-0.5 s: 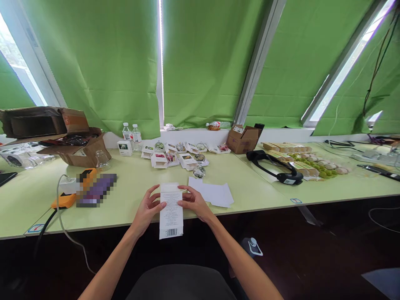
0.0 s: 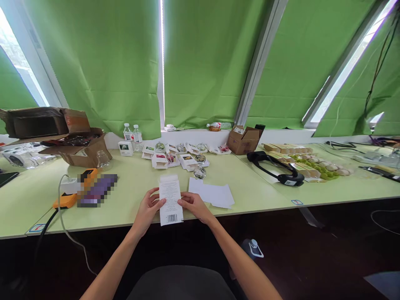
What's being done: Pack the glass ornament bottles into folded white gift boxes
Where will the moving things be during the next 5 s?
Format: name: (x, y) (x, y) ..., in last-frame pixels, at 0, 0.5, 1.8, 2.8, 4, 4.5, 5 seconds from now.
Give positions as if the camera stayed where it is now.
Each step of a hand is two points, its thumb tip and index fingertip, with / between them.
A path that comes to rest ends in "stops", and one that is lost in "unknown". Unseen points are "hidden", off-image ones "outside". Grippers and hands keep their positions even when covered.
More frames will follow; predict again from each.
white gift box with green flower picture: (171, 200) (173, 194) (166, 190) (169, 191) stops
left hand: (165, 199)/(162, 189) (167, 201)/(164, 188) (157, 195)/(164, 191) (161, 197)/(161, 185) (160, 198)/(165, 186) (165, 205)/(166, 188) (165, 204)/(167, 188)
right hand: (180, 202)/(175, 196) (184, 194)/(178, 189) (177, 203)/(176, 187) (179, 203)/(178, 186) (182, 200)/(178, 186) (184, 199)/(179, 186) (181, 205)/(178, 187)

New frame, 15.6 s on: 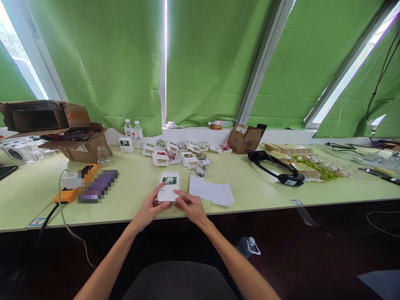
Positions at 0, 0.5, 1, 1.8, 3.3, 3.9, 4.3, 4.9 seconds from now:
right hand: (178, 200)/(174, 193) (179, 200)/(176, 191) (179, 201)/(177, 189) (180, 200)/(177, 191) (180, 199)/(177, 195) (181, 197)/(178, 186) (181, 197)/(177, 186) (182, 198)/(181, 182)

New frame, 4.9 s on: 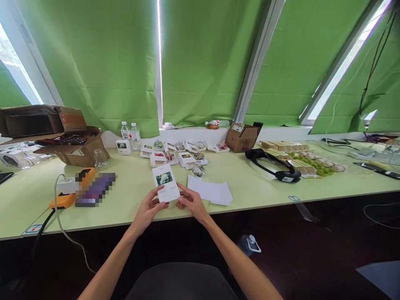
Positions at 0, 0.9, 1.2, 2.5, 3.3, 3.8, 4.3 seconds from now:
left hand: (166, 202)/(165, 187) (165, 203)/(165, 187) (165, 202)/(164, 187) (165, 201)/(164, 188) (162, 197)/(162, 184) (163, 198)/(158, 183) (161, 197)/(164, 189)
right hand: (179, 199)/(178, 183) (178, 200)/(174, 189) (178, 200)/(174, 190) (176, 200)/(173, 191) (177, 198)/(173, 190) (177, 198)/(173, 189) (176, 200)/(174, 186)

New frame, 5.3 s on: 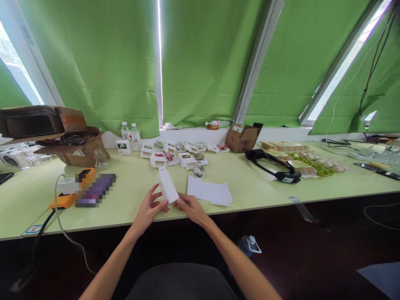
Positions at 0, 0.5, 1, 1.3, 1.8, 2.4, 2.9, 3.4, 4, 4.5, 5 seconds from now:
left hand: (166, 201)/(160, 184) (167, 201)/(166, 191) (162, 196)/(165, 192) (160, 195)/(163, 191) (160, 194)/(162, 190) (161, 195)/(163, 190) (163, 197)/(165, 190) (165, 198)/(166, 192) (163, 197)/(158, 184) (165, 199)/(157, 183) (168, 205)/(171, 197)
right hand: (177, 200)/(170, 194) (176, 203)/(173, 206) (177, 200)/(174, 204) (179, 198)/(173, 198) (179, 198)/(172, 196) (177, 200)/(173, 201) (177, 199)/(173, 199) (178, 198)/(174, 197) (177, 199)/(177, 185) (176, 203)/(174, 189) (175, 203)/(173, 193)

